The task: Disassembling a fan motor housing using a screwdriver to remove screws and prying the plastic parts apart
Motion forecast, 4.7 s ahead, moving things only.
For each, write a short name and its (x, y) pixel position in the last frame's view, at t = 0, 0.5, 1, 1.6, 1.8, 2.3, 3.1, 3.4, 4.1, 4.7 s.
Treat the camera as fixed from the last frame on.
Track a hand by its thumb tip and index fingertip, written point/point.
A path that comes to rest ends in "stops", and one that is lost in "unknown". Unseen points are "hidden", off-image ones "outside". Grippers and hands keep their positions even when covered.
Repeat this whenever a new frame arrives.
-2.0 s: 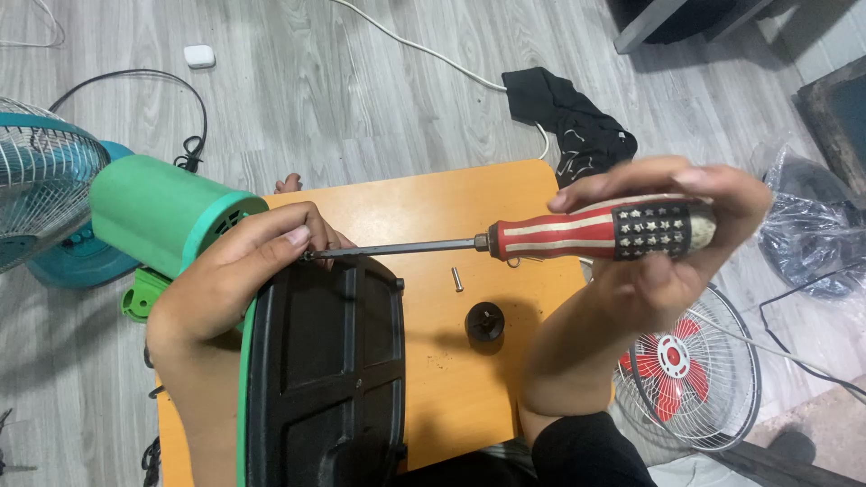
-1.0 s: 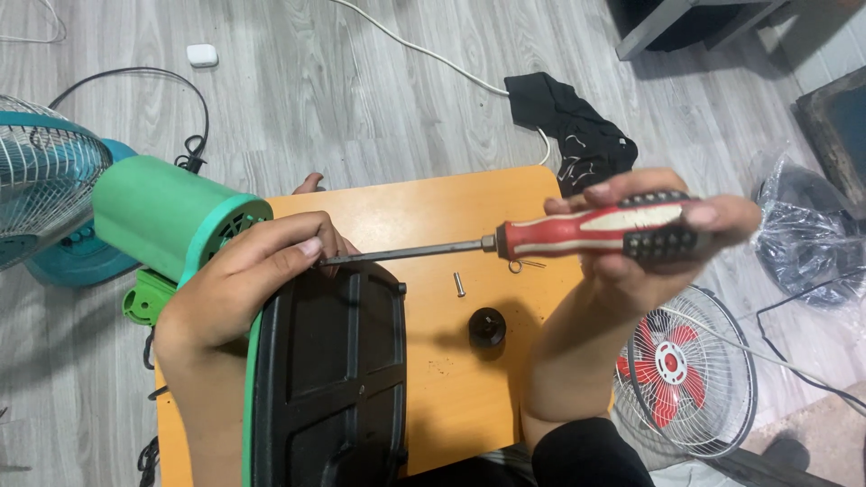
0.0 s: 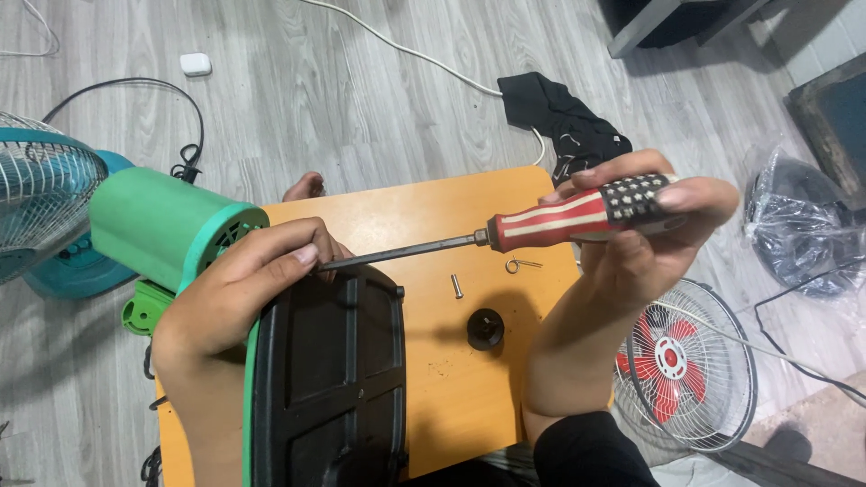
flag-pattern screwdriver: (541, 226) (540, 219) (537, 209) (530, 188) (532, 192) (533, 193) (545, 230) (544, 209) (550, 238) (553, 272)
left hand: (313, 244)/(318, 283) (309, 246)/(317, 277) (313, 245)/(328, 280) (313, 245)/(322, 284) (301, 233)/(322, 276) (296, 269)/(307, 270) (288, 264)/(304, 279) (299, 259)/(315, 283) (307, 230)/(312, 276) (299, 228)/(299, 270)
right hand: (625, 235)/(671, 195) (602, 237)/(663, 156) (668, 227)/(637, 142) (646, 176)/(637, 111) (628, 194)/(675, 108) (604, 193)/(679, 110) (645, 224)/(660, 170) (653, 205)/(673, 107) (690, 215)/(673, 193) (612, 244)/(643, 242)

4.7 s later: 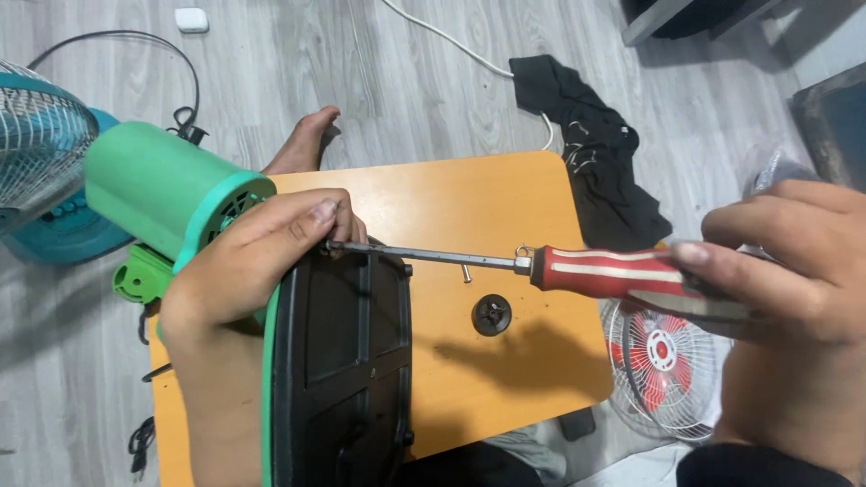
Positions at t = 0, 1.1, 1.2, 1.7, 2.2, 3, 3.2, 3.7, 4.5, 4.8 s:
flag-pattern screwdriver: (589, 272) (582, 246) (586, 250) (596, 221) (591, 260) (591, 263) (604, 240) (590, 256) (593, 220) (598, 232)
left hand: (328, 208)/(323, 252) (340, 214)/(339, 255) (343, 215)/(349, 258) (339, 215)/(340, 260) (346, 218)/(350, 261) (337, 218)/(340, 267) (335, 220)/(346, 267) (332, 223)/(331, 275) (341, 229)/(333, 273) (341, 227)/(348, 270)
right hand: (653, 247)/(692, 247) (622, 229)/(611, 234) (615, 247)/(622, 239) (677, 268)/(688, 146) (619, 281)/(643, 237) (696, 292)/(734, 231) (737, 210)/(716, 189) (738, 266)/(732, 218) (670, 221)/(775, 173) (698, 246)/(743, 191)

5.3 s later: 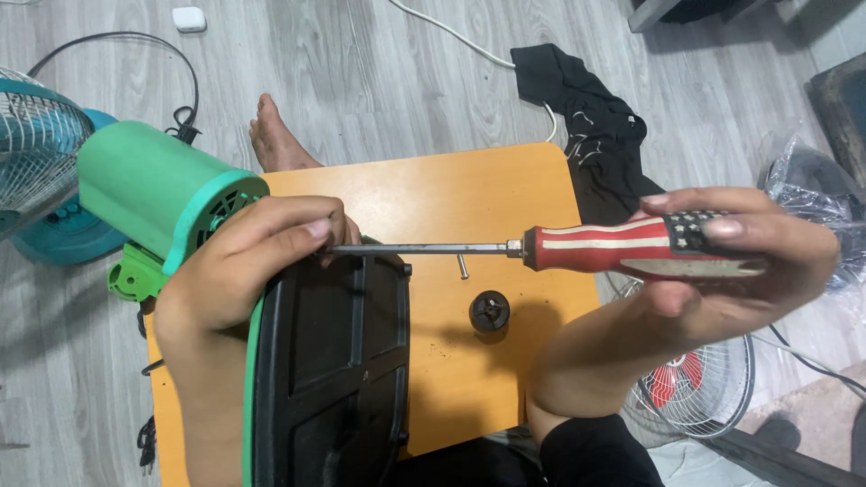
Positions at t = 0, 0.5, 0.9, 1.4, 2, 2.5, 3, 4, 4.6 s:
flag-pattern screwdriver: (585, 249) (582, 234) (576, 224) (579, 243) (574, 221) (572, 224) (575, 260) stops
left hand: (320, 230)/(343, 257) (328, 242)/(330, 276) (323, 249)/(319, 279) (316, 227)/(337, 259) (319, 234)/(336, 269) (312, 226)/(323, 276) (308, 223)/(323, 268) (324, 230)/(341, 266) (321, 224)/(339, 254)
right hand: (649, 314)/(733, 224) (715, 260)/(696, 182) (647, 239)/(757, 161) (683, 272)/(724, 215) (644, 249)/(710, 171) (686, 261)/(763, 155) (687, 280)/(722, 243) (611, 291)/(620, 270) (605, 298)/(598, 244)

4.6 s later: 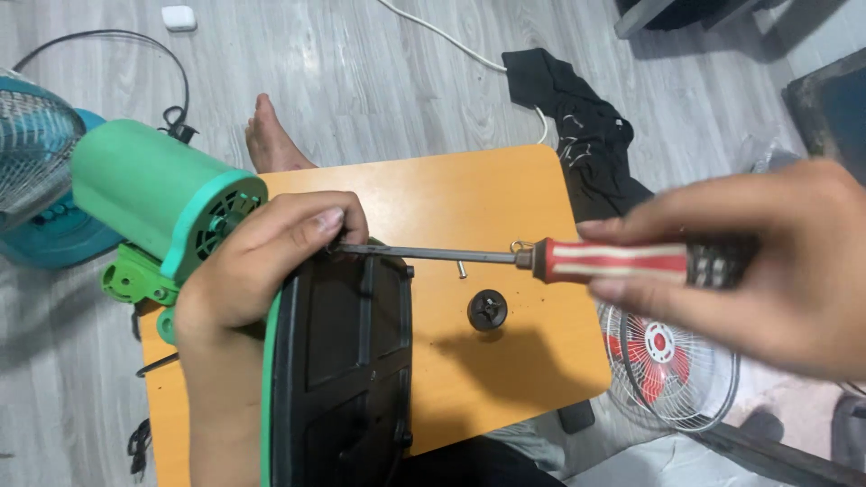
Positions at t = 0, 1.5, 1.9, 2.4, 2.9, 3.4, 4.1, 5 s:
flag-pattern screwdriver: (587, 261) (602, 244) (606, 257) (599, 265) (605, 255) (591, 239) (592, 230) (590, 248)
green fan body with black base plate: (302, 314) (309, 313) (316, 313) stops
left hand: (331, 221)/(348, 251) (342, 218)/(354, 254) (353, 227)/(361, 261) (342, 215)/(349, 259) (345, 214)/(362, 250) (339, 215)/(353, 251) (344, 198)/(362, 230) (350, 204)/(373, 235)
right hand: (615, 296)/(609, 243) (641, 306)/(686, 194) (626, 289)/(635, 243) (656, 299)/(724, 273) (651, 299)/(659, 222) (611, 248)/(658, 180) (666, 253)/(664, 155) (626, 235)/(628, 237)

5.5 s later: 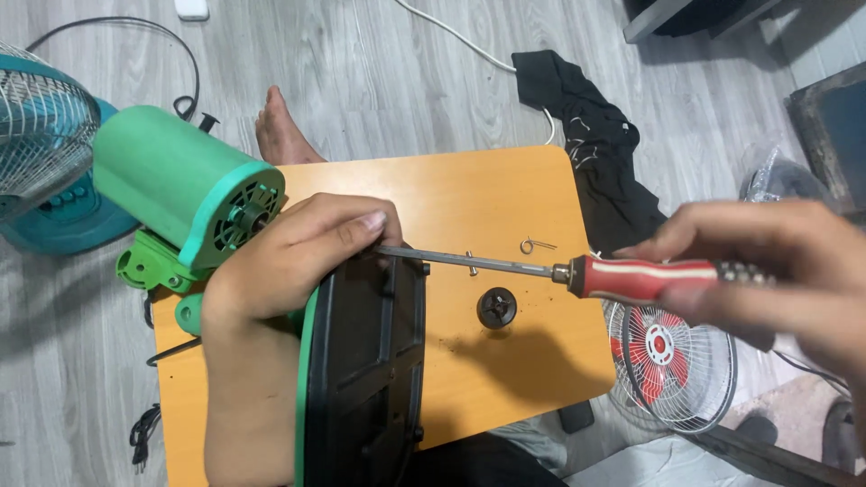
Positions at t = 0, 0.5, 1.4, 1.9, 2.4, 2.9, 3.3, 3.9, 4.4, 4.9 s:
flag-pattern screwdriver: (620, 279) (623, 274) (620, 318) (624, 287) (617, 261) (615, 288) (605, 255) (613, 272) (599, 317) (613, 283)
left hand: (375, 221)/(379, 262) (380, 232)/(390, 260) (373, 261)/(368, 278) (371, 217)/(390, 248) (379, 258)/(363, 281) (379, 235)/(402, 264) (371, 260)/(366, 282) (378, 225)/(395, 260) (367, 234)/(357, 267) (374, 213)/(395, 240)
right hand: (687, 306)/(644, 287) (654, 296)/(663, 271) (703, 410)/(748, 310) (701, 333)/(687, 287) (699, 238)/(682, 249) (636, 301)/(660, 289) (704, 233)/(692, 166) (649, 299)/(677, 266) (681, 364)/(666, 324) (650, 328)/(658, 266)

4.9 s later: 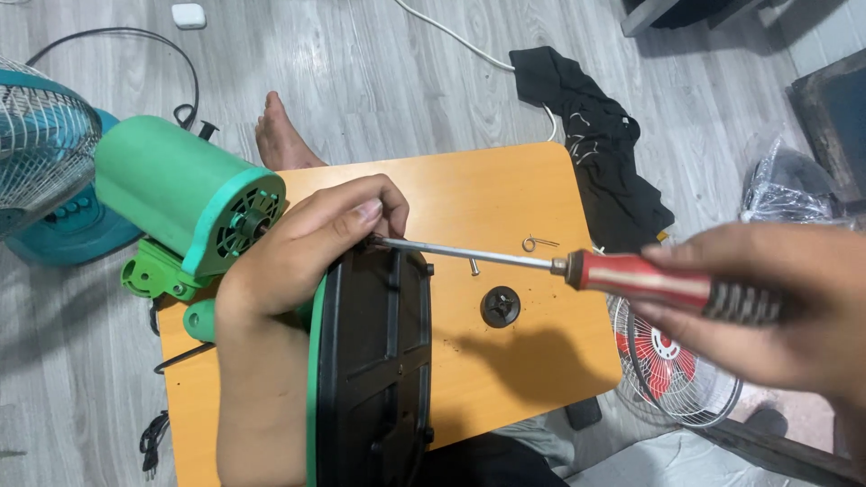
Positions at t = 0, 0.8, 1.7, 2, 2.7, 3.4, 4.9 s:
flag-pattern screwdriver: (617, 275) (638, 285) (623, 291) (621, 282) (650, 282) (627, 261) (626, 263)
left hand: (374, 208)/(395, 235) (381, 218)/(391, 253) (364, 221)/(378, 251) (365, 224)/(380, 258) (348, 261)/(361, 262) (358, 255)/(367, 263) (353, 265)/(368, 269)
right hand: (655, 320)/(663, 257) (725, 324)/(778, 261) (703, 372)/(827, 292) (772, 377)/(793, 243) (794, 321)/(789, 271) (749, 289)/(834, 244) (745, 288)/(813, 247)

